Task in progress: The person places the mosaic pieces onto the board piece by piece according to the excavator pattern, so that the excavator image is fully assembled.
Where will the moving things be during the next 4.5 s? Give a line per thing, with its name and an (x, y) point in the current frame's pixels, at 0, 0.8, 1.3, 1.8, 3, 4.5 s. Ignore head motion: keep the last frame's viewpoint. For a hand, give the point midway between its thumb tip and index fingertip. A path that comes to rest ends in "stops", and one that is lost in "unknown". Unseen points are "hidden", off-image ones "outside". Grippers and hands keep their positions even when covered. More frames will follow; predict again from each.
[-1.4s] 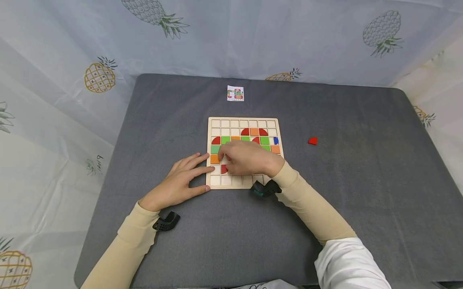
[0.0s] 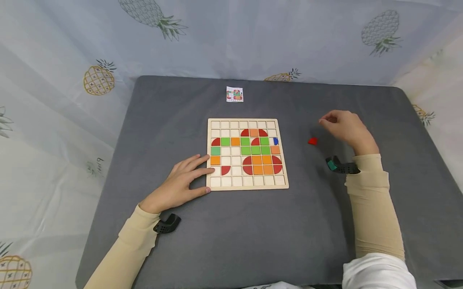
red quarter-circle mosaic piece: (313, 141) (304, 138) (268, 134) (244, 142) (215, 169) (215, 170)
right hand: (323, 120) (304, 136) (269, 136) (243, 144) (212, 171) (211, 172)

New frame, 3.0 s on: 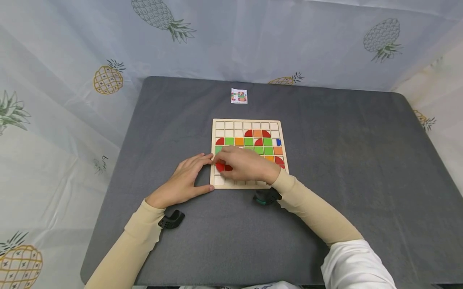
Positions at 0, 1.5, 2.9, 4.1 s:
right hand: (217, 169) (216, 170) (242, 134) (247, 125)

